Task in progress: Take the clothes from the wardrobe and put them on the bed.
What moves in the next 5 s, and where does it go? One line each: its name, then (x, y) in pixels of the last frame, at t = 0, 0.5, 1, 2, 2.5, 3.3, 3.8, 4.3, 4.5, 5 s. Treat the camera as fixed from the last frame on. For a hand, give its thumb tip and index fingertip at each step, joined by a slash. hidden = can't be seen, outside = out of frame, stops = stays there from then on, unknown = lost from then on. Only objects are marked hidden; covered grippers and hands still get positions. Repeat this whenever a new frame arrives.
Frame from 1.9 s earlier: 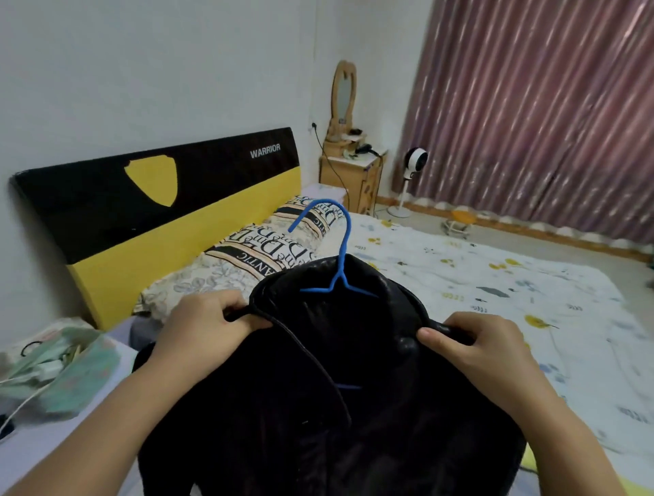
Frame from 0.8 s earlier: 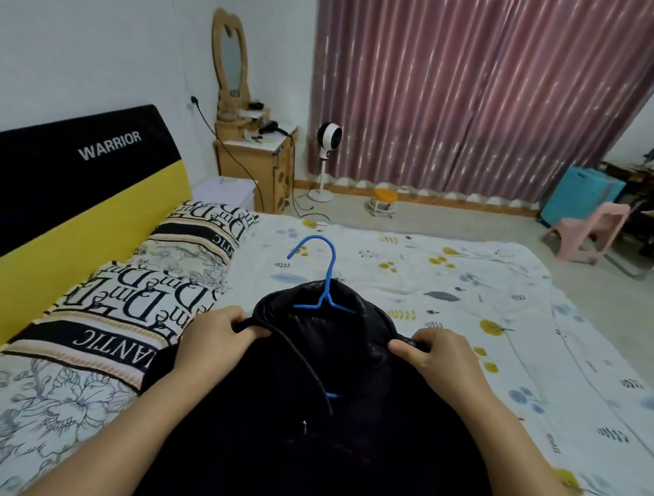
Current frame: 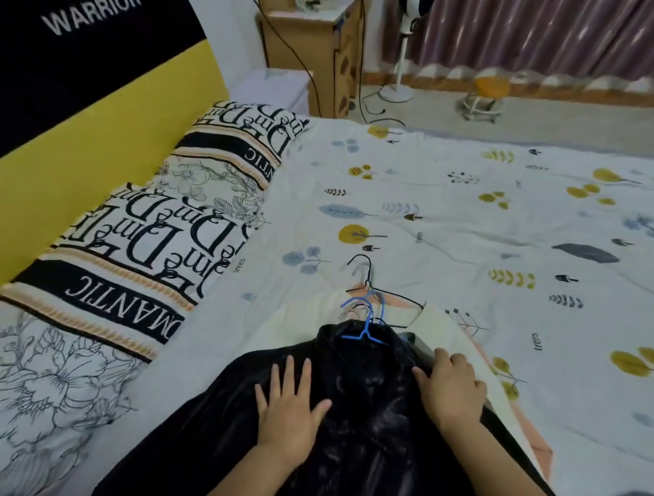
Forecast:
black leather jacket on blue hanger: (347, 430) (350, 453) stops
left hand: (327, 393)/(305, 352) (326, 390)/(306, 360) outside/(273, 465) unknown
right hand: (415, 359)/(435, 352) (388, 392)/(411, 366) outside/(348, 490) unknown

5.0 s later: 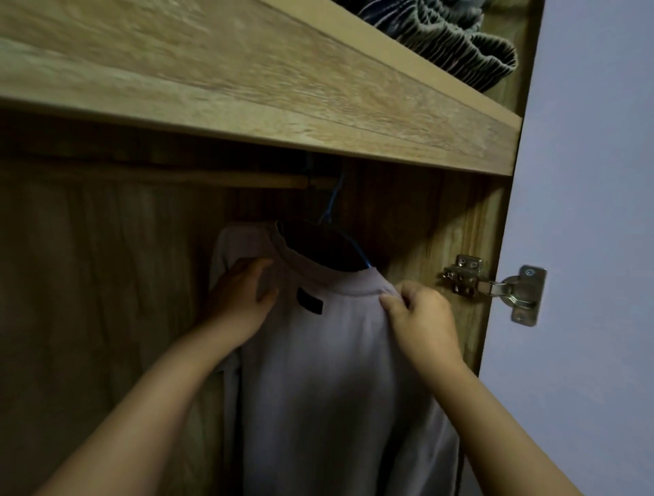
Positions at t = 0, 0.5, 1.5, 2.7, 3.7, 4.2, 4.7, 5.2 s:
lilac shirt on blue hanger: (327, 378) (379, 489) outside hidden hidden hidden hidden hidden
left hand: (274, 282)/(267, 251) (309, 342)/(309, 338) unknown
right hand: (382, 290)/(389, 310) (586, 450)/(603, 477) unknown

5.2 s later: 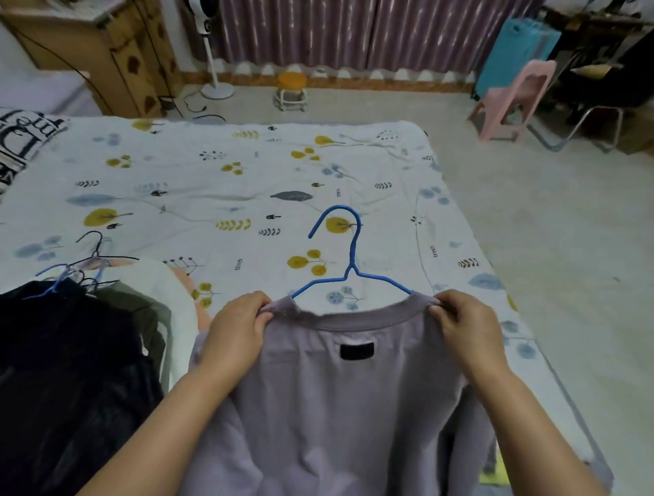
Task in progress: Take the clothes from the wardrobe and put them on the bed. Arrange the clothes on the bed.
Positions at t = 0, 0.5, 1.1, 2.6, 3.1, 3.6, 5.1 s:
black leather jacket on blue hanger: (61, 384) (61, 384) (61, 384) (61, 384) (61, 384) (41, 391) outside
lilac shirt on blue hanger: (342, 409) (325, 358) (322, 353) (322, 353) (322, 353) (322, 353) hidden
left hand: (264, 307)/(266, 308) (275, 291)/(276, 295) (295, 343)/(282, 323) outside outside outside outside
right hand: (434, 305)/(430, 303) (365, 313)/(371, 290) (355, 326)/(360, 306) outside (8, 328)/(22, 326) (64, 317)/(94, 290) outside

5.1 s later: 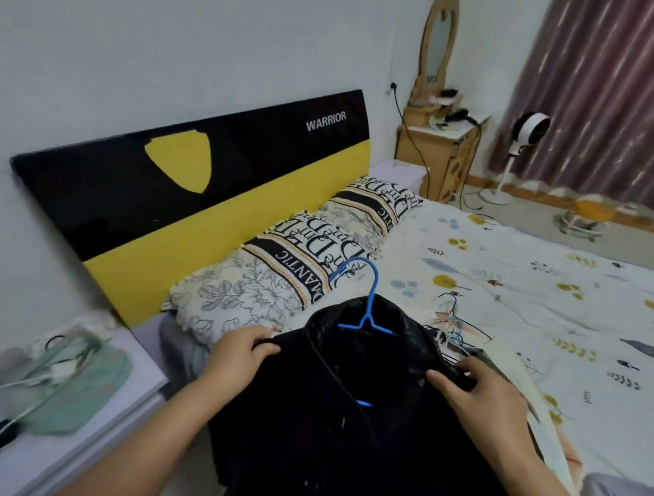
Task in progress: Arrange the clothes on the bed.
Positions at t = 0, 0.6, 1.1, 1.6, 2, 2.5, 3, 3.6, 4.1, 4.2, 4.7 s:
black leather jacket on blue hanger: (342, 424) (250, 347) (219, 270) (252, 222) (268, 222) (273, 251) (278, 304) stops
left hand: (278, 344)/(273, 350) (131, 244)/(124, 254) (128, 166)/(128, 174) (196, 134)/(191, 140) (226, 138)/(226, 144) (257, 170)/(254, 172) (260, 226)/(267, 208) (277, 214)/(280, 215) (304, 241)/(309, 243) (314, 250)/(318, 252) (373, 315)/(377, 316)
right hand: (425, 366)/(449, 384) (292, 251)/(314, 259) (238, 171)/(252, 180) (285, 136)/(296, 145) (306, 153)/(318, 159) (285, 212)/(308, 210) (282, 237)/(298, 227) (289, 237)/(292, 239) (317, 251)/(323, 254) (329, 264)/(335, 267) (425, 349)/(433, 346)

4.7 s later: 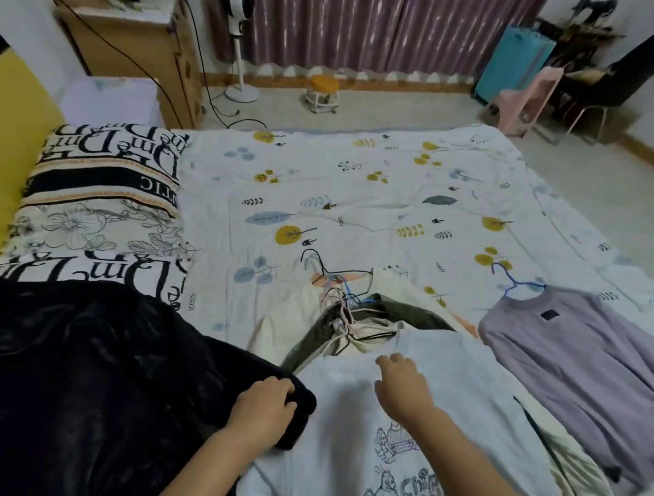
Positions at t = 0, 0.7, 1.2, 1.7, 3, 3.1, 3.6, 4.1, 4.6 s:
white cartoon T-shirt on pink hanger: (399, 424) (393, 416) (410, 426) outside hidden hidden outside outside (621, 334)
left hand: (297, 392)/(296, 379) (327, 361)/(318, 351) (337, 361)/(339, 376) (395, 428)/(404, 448) outside outside outside outside (566, 284)/(573, 288)
right hand: (380, 374)/(378, 356) (424, 342)/(418, 333) (456, 360)/(452, 353) (629, 485)/(638, 489) unknown

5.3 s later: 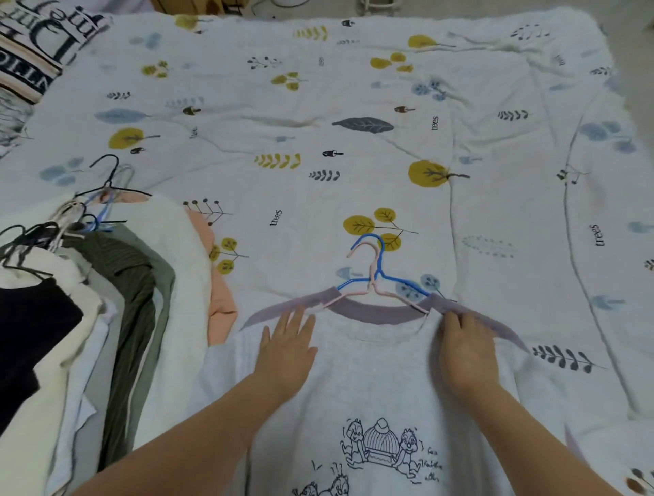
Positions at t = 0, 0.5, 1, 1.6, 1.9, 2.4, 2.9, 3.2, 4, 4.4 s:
white cartoon T-shirt on pink hanger: (378, 419) (271, 354) stops
black T-shirt on black hanger: (31, 332) (31, 332) (31, 332) (31, 332) (13, 382) outside outside hidden hidden hidden
left hand: (311, 343)/(309, 311) (269, 322)/(268, 321) outside outside outside outside outside unknown
right hand: (455, 340)/(453, 323) (436, 351)/(433, 331) (156, 329)/(173, 323) (4, 320)/(35, 287) (29, 292)/(56, 278) outside outside unknown

